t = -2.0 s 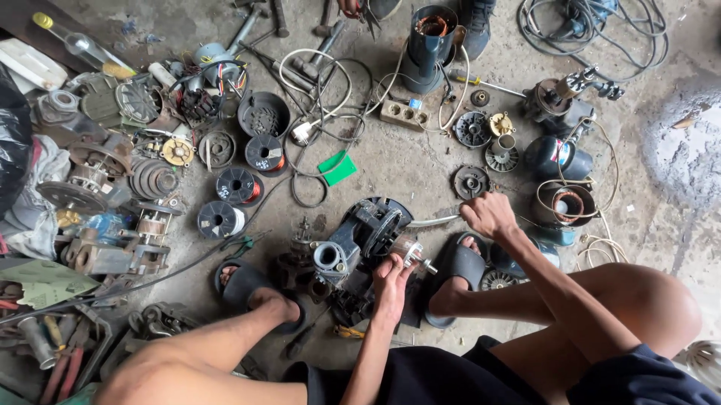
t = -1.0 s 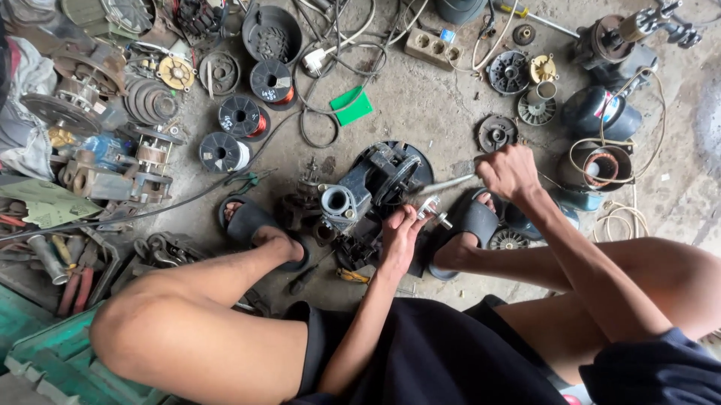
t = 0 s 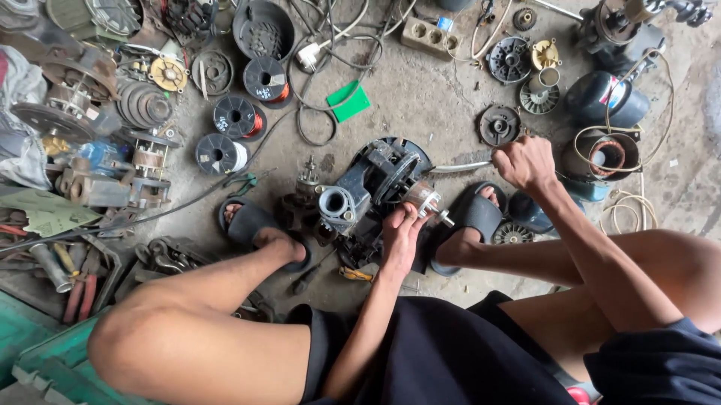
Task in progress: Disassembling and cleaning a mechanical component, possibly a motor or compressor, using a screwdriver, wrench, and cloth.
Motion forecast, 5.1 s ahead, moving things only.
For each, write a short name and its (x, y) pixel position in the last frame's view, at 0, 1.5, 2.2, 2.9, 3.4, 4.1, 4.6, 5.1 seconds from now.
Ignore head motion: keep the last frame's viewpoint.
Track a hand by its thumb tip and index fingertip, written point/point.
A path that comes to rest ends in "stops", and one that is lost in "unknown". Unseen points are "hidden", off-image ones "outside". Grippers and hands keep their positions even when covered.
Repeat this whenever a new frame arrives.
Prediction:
wire brush with yellow handle: (470, 166) (468, 168) (448, 191) (455, 180) (442, 191) (459, 170) (450, 187) (458, 179)
right hand: (494, 154)/(510, 168) (490, 155)/(504, 170) (479, 166)/(494, 181) (476, 165)/(489, 181) (470, 164)/(489, 177) (483, 158)/(497, 174) (471, 167)/(488, 182) (483, 165)/(496, 183)

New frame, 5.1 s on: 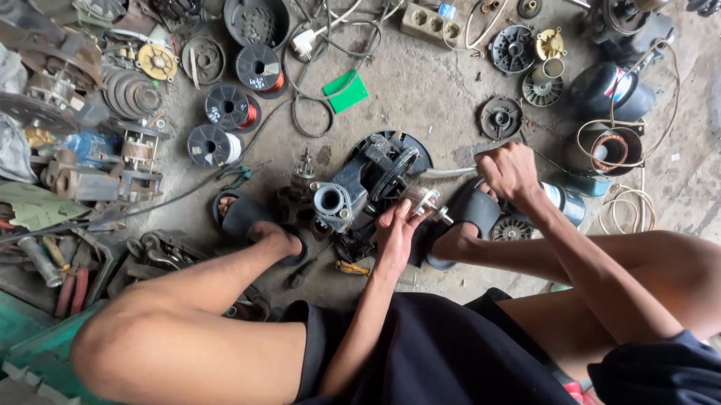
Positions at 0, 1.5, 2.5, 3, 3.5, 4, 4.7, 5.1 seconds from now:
wire brush with yellow handle: (456, 172) (444, 178) (456, 166) (450, 176) (459, 164) (456, 162) (457, 158) (445, 185)

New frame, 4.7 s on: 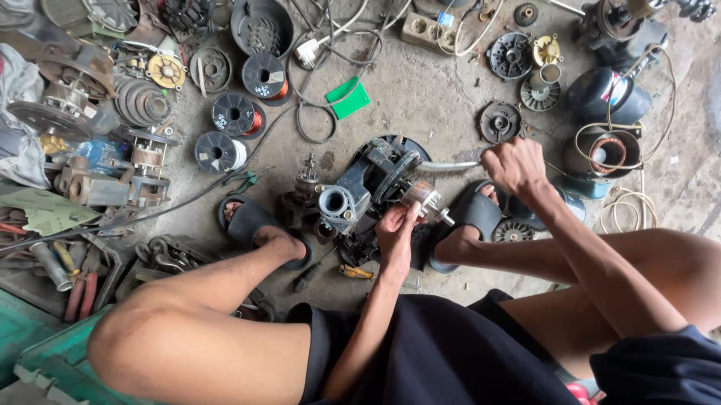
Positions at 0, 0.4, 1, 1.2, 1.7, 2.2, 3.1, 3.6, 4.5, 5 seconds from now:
wire brush with yellow handle: (458, 165) (446, 191) (450, 190) (464, 167) (458, 174) (453, 188) (465, 167) (462, 171) (460, 171) (457, 176)

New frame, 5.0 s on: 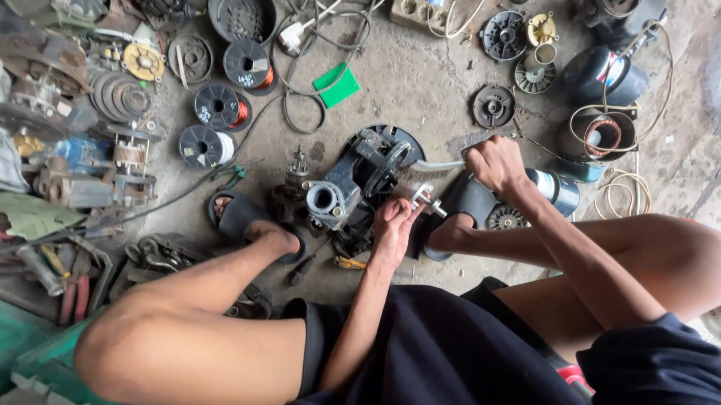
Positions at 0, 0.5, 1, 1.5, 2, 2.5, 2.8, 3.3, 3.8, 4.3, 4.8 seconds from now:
wire brush with yellow handle: (446, 165) (433, 181) (449, 159) (444, 162) (439, 177) (444, 165) (452, 158) (459, 159) (494, 155) (452, 151) (447, 168)
right hand: (467, 157)/(481, 173) (463, 157)/(477, 176) (475, 151)/(489, 168) (470, 153)/(482, 171) (470, 157)/(485, 175) (481, 148)/(498, 166) (481, 149)/(492, 168) (477, 172)/(486, 178) (496, 187)/(495, 214) (476, 143)/(493, 173) (469, 148)/(491, 168)

